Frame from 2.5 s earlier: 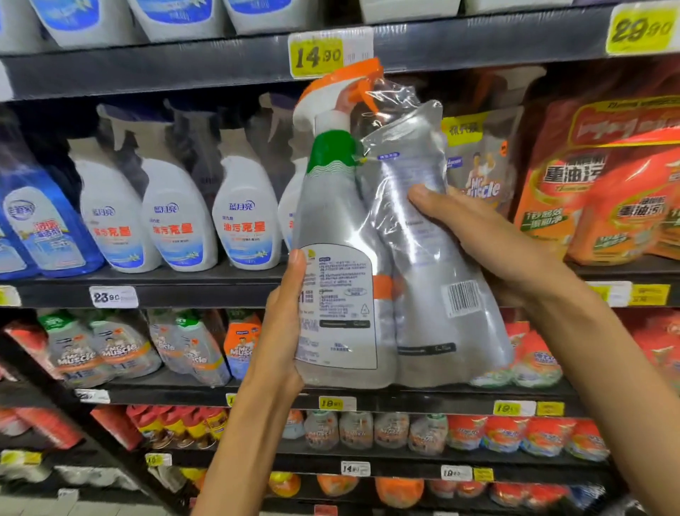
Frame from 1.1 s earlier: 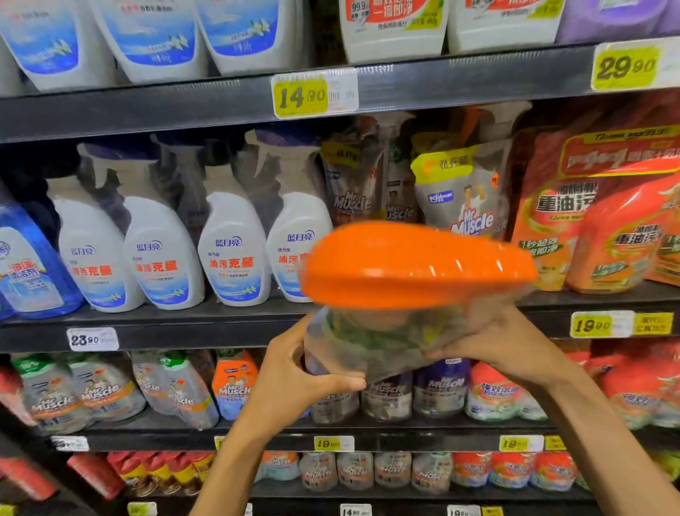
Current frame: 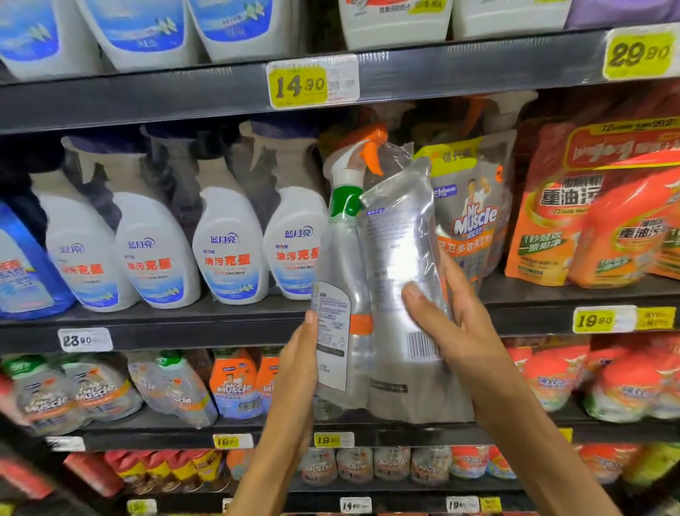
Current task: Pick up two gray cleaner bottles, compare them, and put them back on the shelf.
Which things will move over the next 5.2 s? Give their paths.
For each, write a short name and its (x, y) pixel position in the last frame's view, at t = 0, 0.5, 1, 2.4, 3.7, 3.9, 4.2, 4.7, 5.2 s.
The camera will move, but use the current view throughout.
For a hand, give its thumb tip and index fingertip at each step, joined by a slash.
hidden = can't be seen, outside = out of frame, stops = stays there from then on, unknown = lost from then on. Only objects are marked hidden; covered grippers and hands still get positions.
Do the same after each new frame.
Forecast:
gray spray cleaner with refill pouch: (382, 293) (357, 308) (332, 323) (372, 343) (362, 255) (360, 257) (368, 302) (391, 205) (399, 198)
gray spray cleaner with refill pouch: (473, 207) (473, 207) (473, 207) (473, 207) (473, 207) (478, 205) (491, 214) (504, 203) (495, 179)

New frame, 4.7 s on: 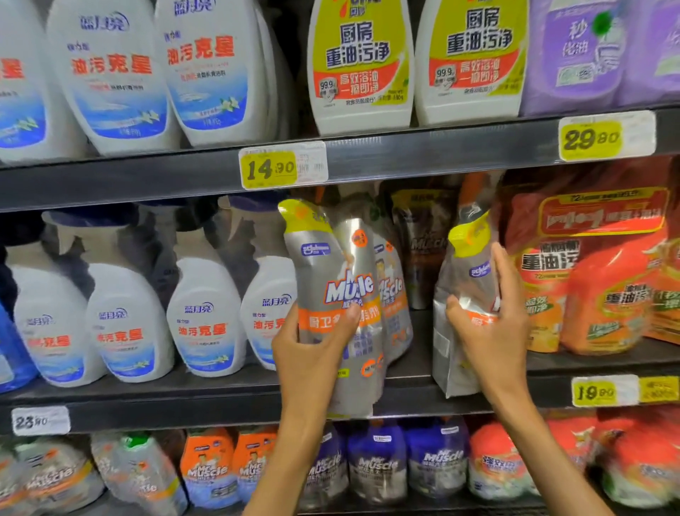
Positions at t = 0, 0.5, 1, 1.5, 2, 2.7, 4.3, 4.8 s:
gray spray cleaner with refill pouch: (348, 298) (366, 280) (376, 299) stops
gray spray cleaner with refill pouch: (467, 293) (455, 283) (451, 291) (442, 297) (463, 356) (477, 443) outside outside
left hand: (359, 313)/(339, 296) (377, 311)/(340, 283) (439, 380)/(416, 319) (450, 370)/(419, 327) (418, 440)/(392, 394) (391, 440)/(402, 416) (467, 507)/(459, 478) (456, 449)/(488, 468)
right hand: (449, 299)/(492, 245) (426, 304)/(478, 252) (423, 301)/(472, 255) (508, 285)/(505, 256) (498, 345)/(471, 343) (492, 418)/(479, 367) (551, 489)/(519, 411) (583, 418)/(512, 405)

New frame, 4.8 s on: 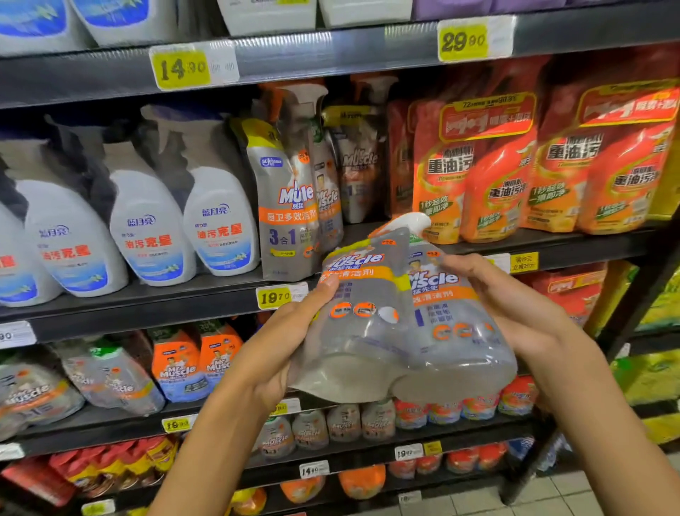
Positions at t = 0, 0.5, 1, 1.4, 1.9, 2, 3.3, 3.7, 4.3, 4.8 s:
gray spray cleaner with refill pouch: (398, 314) (415, 280) (408, 245) (455, 285) (403, 275) (417, 271) (373, 278) (386, 272) (401, 278) (408, 244)
left hand: (343, 280)/(371, 298) (375, 286)/(378, 268) (376, 317)/(364, 274) (359, 332)/(374, 287) (383, 314)/(366, 275) (363, 287)/(352, 257) (311, 296)/(352, 333) (350, 300)/(340, 283) (342, 275)/(356, 274) (375, 296)/(354, 269)
right hand: (437, 259)/(398, 263) (443, 238)/(413, 231) (443, 283)/(433, 243) (452, 255)/(425, 228) (449, 270)/(434, 235) (446, 254)/(439, 225) (435, 195)/(414, 197) (442, 185)/(419, 189) (441, 256)/(414, 258) (449, 286)/(440, 242)

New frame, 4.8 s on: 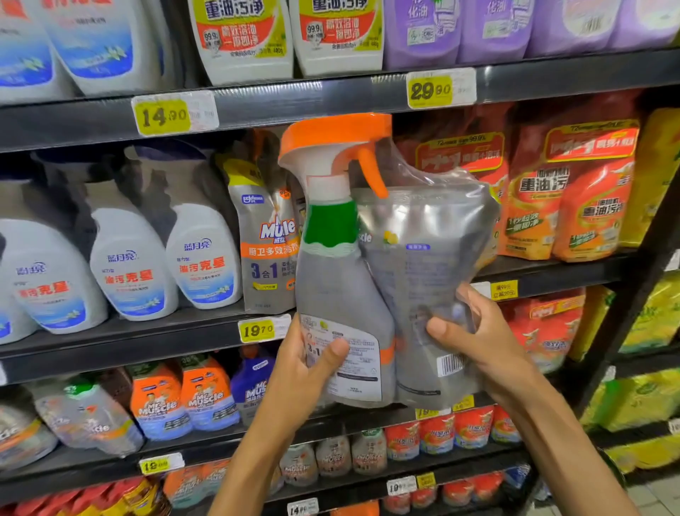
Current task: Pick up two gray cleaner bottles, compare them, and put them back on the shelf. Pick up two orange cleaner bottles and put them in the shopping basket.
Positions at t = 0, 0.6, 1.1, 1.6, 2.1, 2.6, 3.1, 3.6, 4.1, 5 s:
gray spray cleaner with refill pouch: (382, 282) (388, 288) (357, 317) (402, 281) (356, 240) (355, 222) (349, 221) (343, 220) (334, 217) (337, 219)
left hand: (351, 335)/(334, 304) (340, 331)/(344, 319) (383, 370)/(408, 374) (363, 308)/(362, 296) (348, 283)/(342, 268) (347, 265)/(329, 240) (368, 284)/(301, 242) (358, 281)/(294, 245) (360, 277)/(296, 247) (358, 265)/(335, 228)
right hand: (420, 327)/(413, 280) (427, 304)/(406, 276) (407, 275)/(373, 280) (430, 244)/(429, 228) (371, 202)/(370, 184) (372, 185)/(372, 167) (363, 188)/(373, 170) (357, 194)/(380, 173) (365, 220)/(386, 185) (502, 209)/(521, 191)

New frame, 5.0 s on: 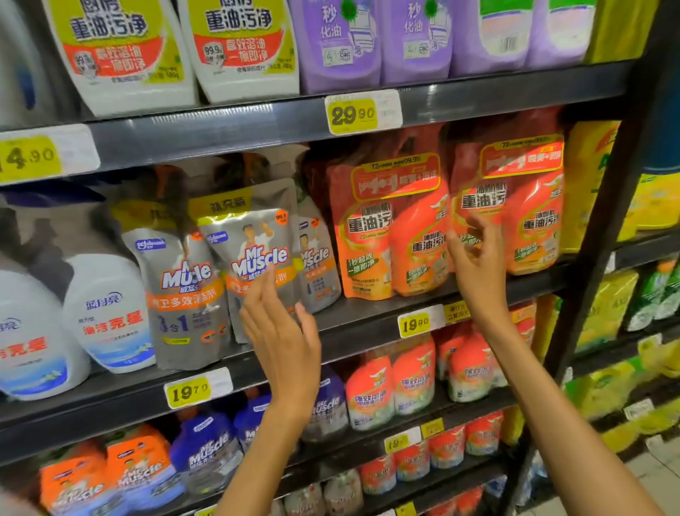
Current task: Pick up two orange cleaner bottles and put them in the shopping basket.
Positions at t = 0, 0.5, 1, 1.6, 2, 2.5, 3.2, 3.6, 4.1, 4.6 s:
orange spray cleaner with refill pouch: (391, 218) (416, 212) (437, 210) (487, 256) (468, 315) (414, 413) hidden hidden hidden hidden
left hand: (300, 305)/(267, 267) (371, 257)/(333, 245) (378, 252)/(360, 243) (435, 289)/(430, 280) (411, 328)/(421, 338) (390, 452)/(366, 436) unknown
right hand: (445, 230)/(462, 210) (434, 230)/(440, 207) (426, 226)/(435, 206) (491, 249)/(467, 237) (469, 272)/(442, 271) (427, 380)/(396, 354) unknown

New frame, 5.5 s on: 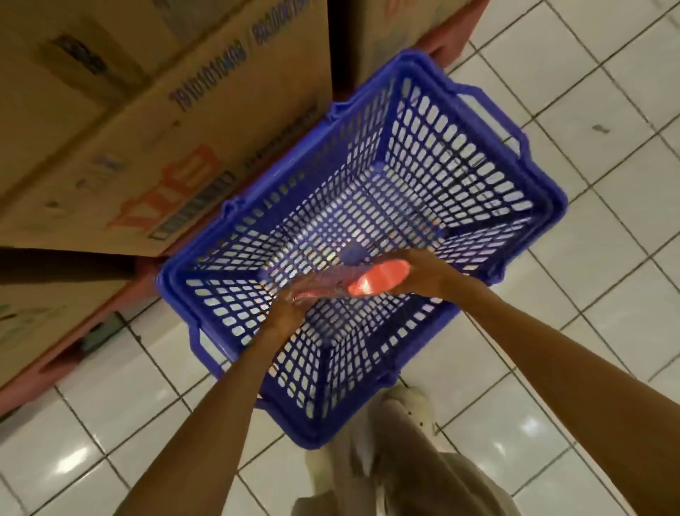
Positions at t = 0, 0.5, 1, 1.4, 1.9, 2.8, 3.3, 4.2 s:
orange spray cleaner with refill pouch: (351, 281) (373, 298) (373, 298) hidden hidden hidden hidden hidden

